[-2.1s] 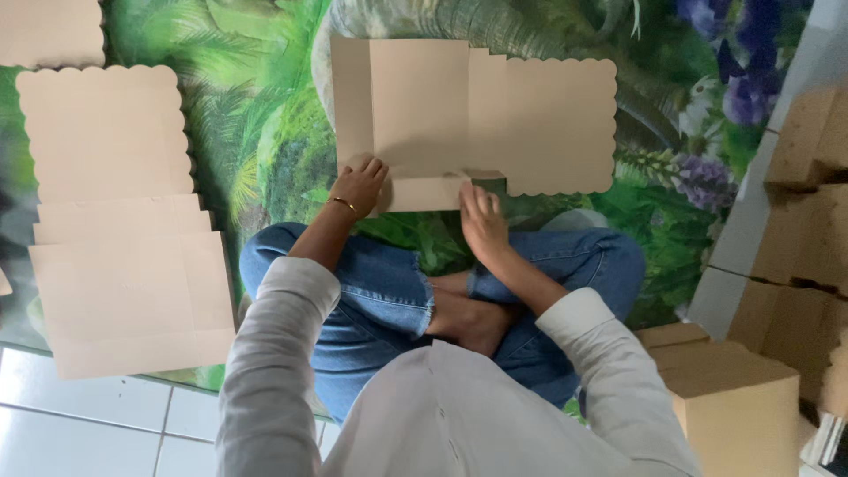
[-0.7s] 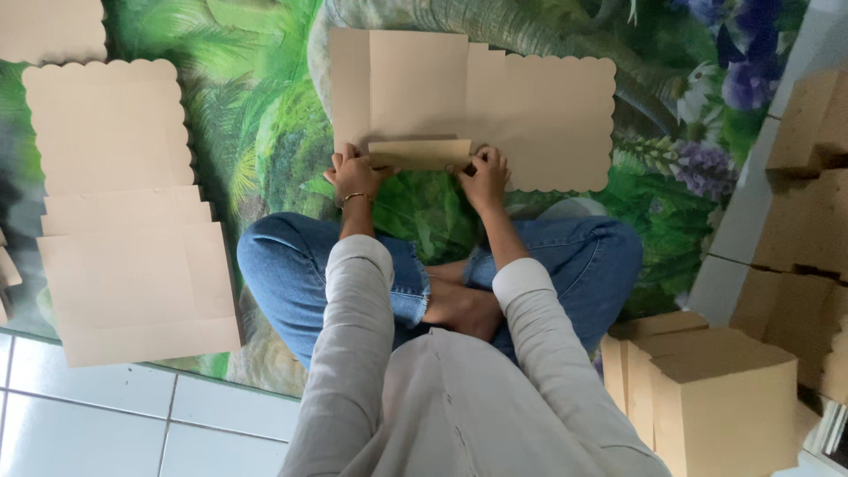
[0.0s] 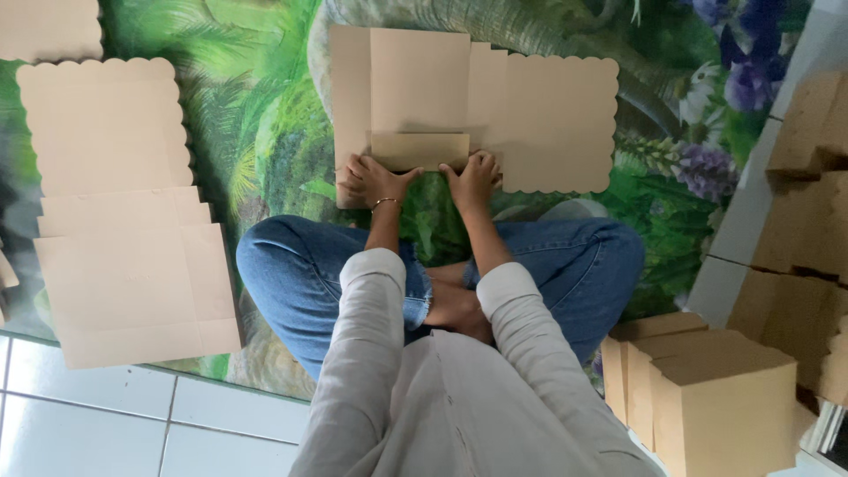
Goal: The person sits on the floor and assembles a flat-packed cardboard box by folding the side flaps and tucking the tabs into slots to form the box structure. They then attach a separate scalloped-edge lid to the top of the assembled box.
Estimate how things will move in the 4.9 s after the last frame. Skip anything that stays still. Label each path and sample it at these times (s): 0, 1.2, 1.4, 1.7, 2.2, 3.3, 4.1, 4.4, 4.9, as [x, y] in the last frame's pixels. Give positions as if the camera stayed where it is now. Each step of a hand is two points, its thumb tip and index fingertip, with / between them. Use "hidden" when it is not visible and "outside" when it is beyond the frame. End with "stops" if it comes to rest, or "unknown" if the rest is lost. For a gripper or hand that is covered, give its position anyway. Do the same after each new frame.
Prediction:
brown cardboard box blank with scalloped lid: [473, 111] [474, 111] [479, 110] [477, 106] [474, 106] [431, 111] [369, 125] [363, 121] [363, 120]
left hand: [425, 169]/[365, 156] [326, 156]/[319, 157] [349, 166]/[348, 161] [349, 162]/[349, 167] [339, 168]/[338, 169] [291, 138]/[279, 134] [407, 223]/[407, 181] [418, 193]/[418, 181] [418, 183]/[414, 182]
right hand: [441, 165]/[468, 164] [428, 168]/[426, 161] [399, 190]/[388, 173] [381, 183]/[375, 174] [372, 169]/[379, 168] [429, 202]/[429, 189] [451, 207]/[451, 195] [451, 196]/[449, 188] [450, 187]/[448, 182]

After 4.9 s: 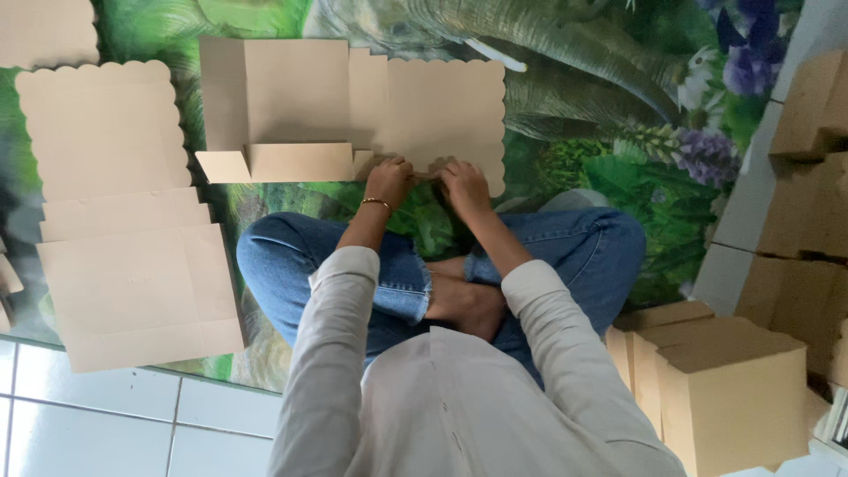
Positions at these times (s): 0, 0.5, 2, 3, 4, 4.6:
brown cardboard box blank with scalloped lid: [352, 115] [350, 115] [347, 117] [349, 113] [472, 141] [491, 136]
left hand: [410, 177]/[406, 177] [415, 181]/[400, 173] [473, 205]/[475, 174] [481, 205]/[488, 170] [376, 174]/[387, 152] [398, 201]/[395, 177]
right hand: [442, 181]/[440, 175] [452, 175]/[463, 175] [487, 193]/[488, 184] [494, 176]/[510, 145] [530, 222]/[502, 185] [425, 204]/[416, 177]

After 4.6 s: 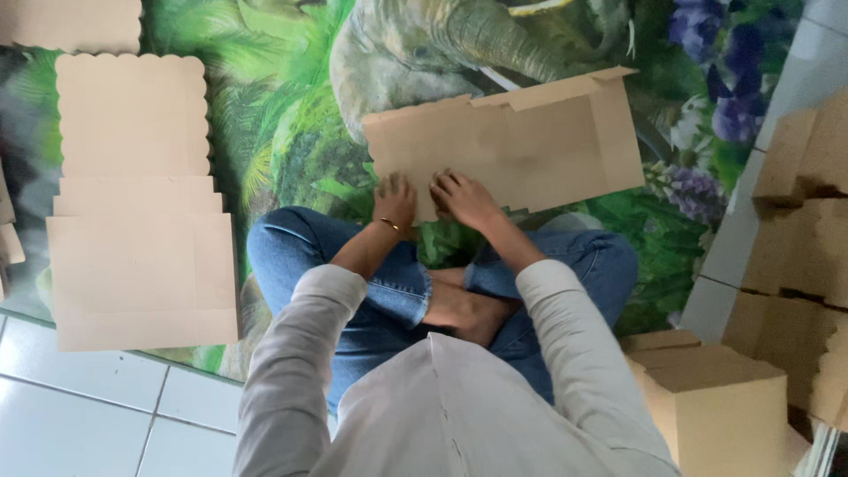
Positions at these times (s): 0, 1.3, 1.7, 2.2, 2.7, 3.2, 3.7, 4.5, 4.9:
brown cardboard box blank with scalloped lid: [504, 152] [504, 146] [502, 144] [498, 143] [499, 142] [497, 137] [497, 139] [492, 141] [458, 144]
left hand: [410, 207]/[410, 184] [412, 193]/[413, 178] [412, 187]/[411, 179] [427, 184]/[424, 184] [415, 167]/[415, 168] [395, 166]/[392, 167] [376, 173]/[365, 145] [442, 177]/[429, 172] [418, 174]/[422, 160]
right hand: [437, 209]/[431, 184] [488, 190]/[487, 185] [471, 203]/[470, 182] [453, 185]/[447, 179] [445, 172]/[455, 169] [460, 172]/[474, 168] [469, 173]/[482, 167] [504, 200]/[499, 182] [451, 194]/[455, 190]

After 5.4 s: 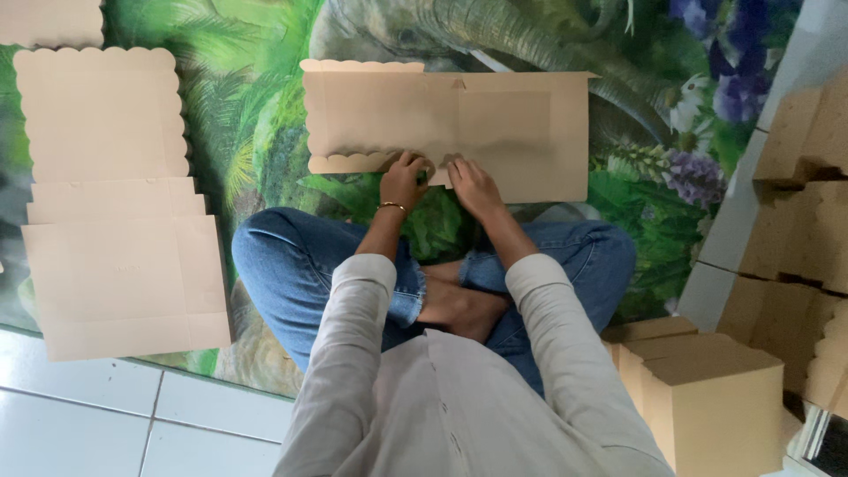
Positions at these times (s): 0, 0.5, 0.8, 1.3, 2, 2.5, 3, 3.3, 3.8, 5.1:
brown cardboard box blank with scalloped lid: [447, 129] [447, 121] [445, 123] [391, 130] [389, 130] [388, 127] [387, 128] [387, 128] [388, 126] [393, 123]
left hand: [425, 181]/[429, 166] [431, 169]/[421, 167] [424, 166]/[425, 171] [360, 161]/[355, 151] [406, 186]/[414, 177] [416, 179]/[407, 170] [408, 180]/[410, 178] [407, 180]/[410, 179] [418, 176]/[402, 173] [415, 167]/[400, 171]
right hand: [453, 174]/[449, 164] [452, 162]/[463, 162] [455, 165]/[476, 151] [454, 216]/[451, 189] [456, 194]/[449, 175] [459, 171]/[468, 178] [519, 185]/[511, 181] [522, 183]/[513, 181] [515, 167]/[526, 165] [529, 162]/[559, 152]

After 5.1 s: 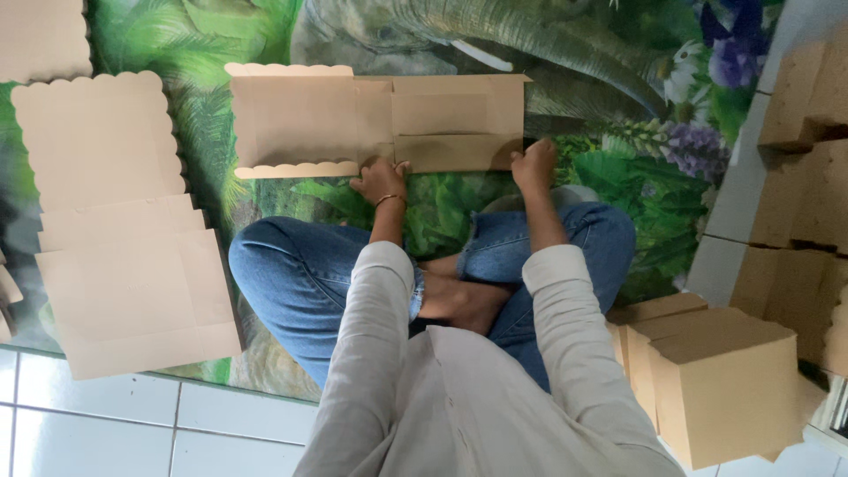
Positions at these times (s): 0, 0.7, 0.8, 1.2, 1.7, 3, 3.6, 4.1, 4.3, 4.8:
brown cardboard box blank with scalloped lid: [379, 125] [382, 124] [383, 123] [383, 125] [384, 124] [383, 129] [355, 131] [341, 135] [339, 143] [334, 147]
left hand: [406, 166]/[391, 171] [408, 167]/[372, 156] [420, 172]/[407, 153] [447, 202]/[417, 171] [444, 209]/[424, 165] [465, 205]/[438, 164] [458, 202]/[407, 178] [436, 192]/[443, 183] [443, 196]/[441, 194] [443, 196]/[442, 193]
right hand: [518, 152]/[548, 138] [437, 161]/[448, 133] [437, 161]/[449, 132] [438, 161]/[449, 133] [434, 167]/[459, 129] [532, 163]/[558, 117] [475, 180]/[467, 181] [452, 200]/[458, 198] [457, 199]/[457, 187] [458, 200]/[454, 188]

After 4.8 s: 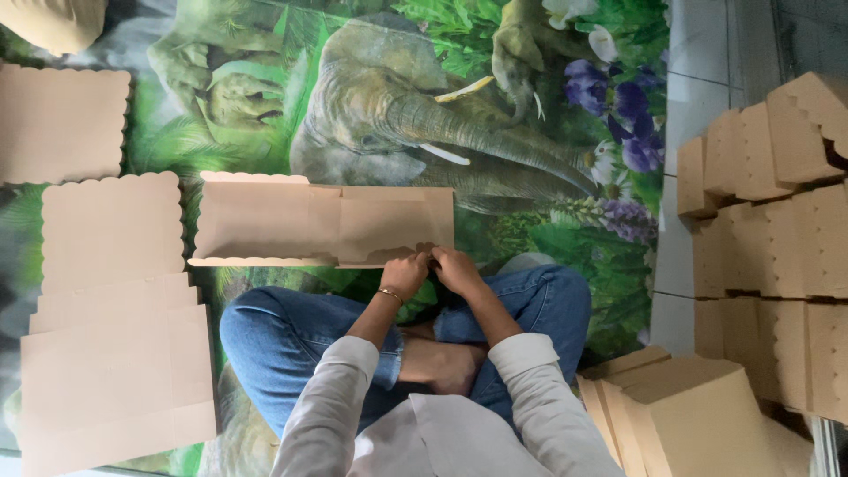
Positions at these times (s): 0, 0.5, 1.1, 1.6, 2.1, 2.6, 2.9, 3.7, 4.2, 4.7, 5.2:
left hand: [423, 265]/[422, 263] [426, 265]/[421, 262] [424, 252]/[415, 260] [418, 260]/[415, 260] [420, 260]/[417, 259] [419, 253]/[416, 250] [416, 265]/[414, 257] [420, 263]/[408, 260] [420, 246]/[414, 249] [425, 309]/[423, 267] [416, 279]/[425, 251]

